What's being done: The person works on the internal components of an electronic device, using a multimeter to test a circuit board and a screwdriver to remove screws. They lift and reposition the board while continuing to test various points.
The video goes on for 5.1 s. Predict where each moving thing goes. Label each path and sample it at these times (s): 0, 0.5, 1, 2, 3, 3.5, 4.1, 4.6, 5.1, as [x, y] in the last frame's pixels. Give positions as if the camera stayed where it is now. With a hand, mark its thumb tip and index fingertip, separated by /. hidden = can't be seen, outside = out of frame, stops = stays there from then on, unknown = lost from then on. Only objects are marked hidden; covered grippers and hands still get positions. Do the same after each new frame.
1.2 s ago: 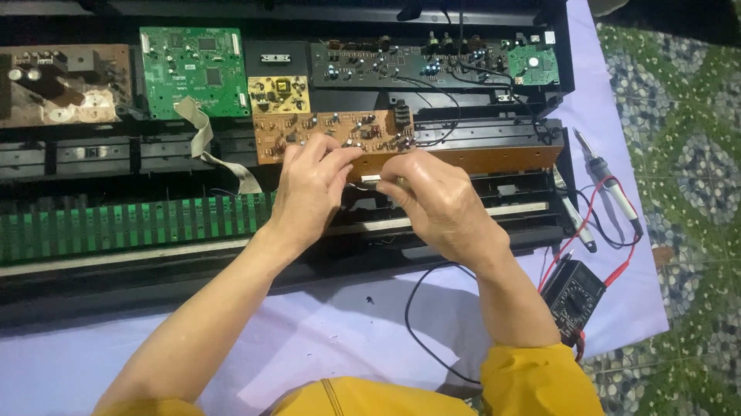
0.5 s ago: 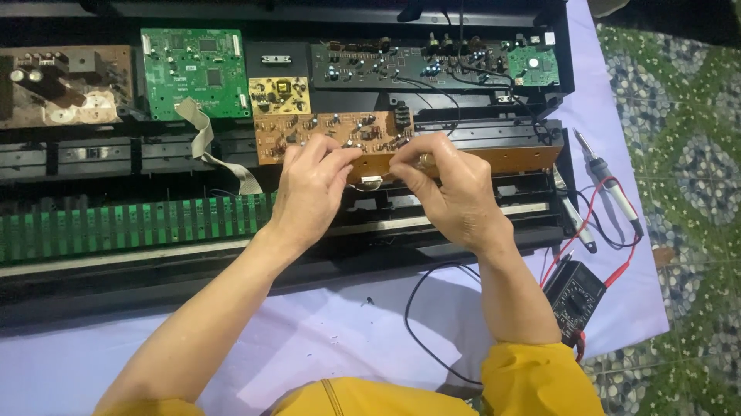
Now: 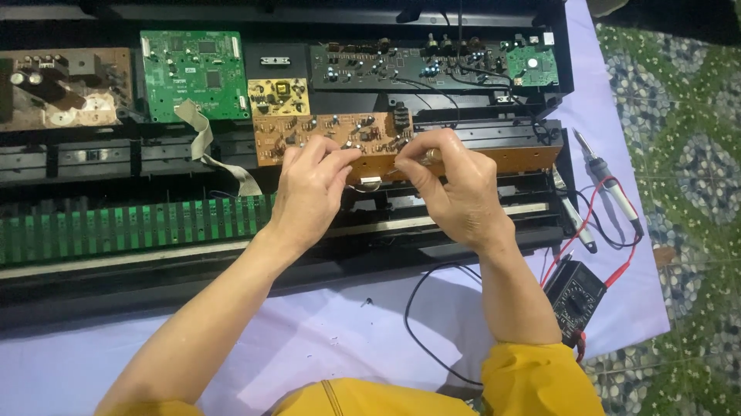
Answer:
right hand: [399, 156]/[403, 152] [395, 172]/[393, 166] [389, 167]/[395, 160] [400, 163]/[403, 157] [395, 178]/[387, 174] [399, 173]/[394, 164] [398, 174]/[393, 169] [401, 166]/[404, 158] [398, 173]/[398, 165]

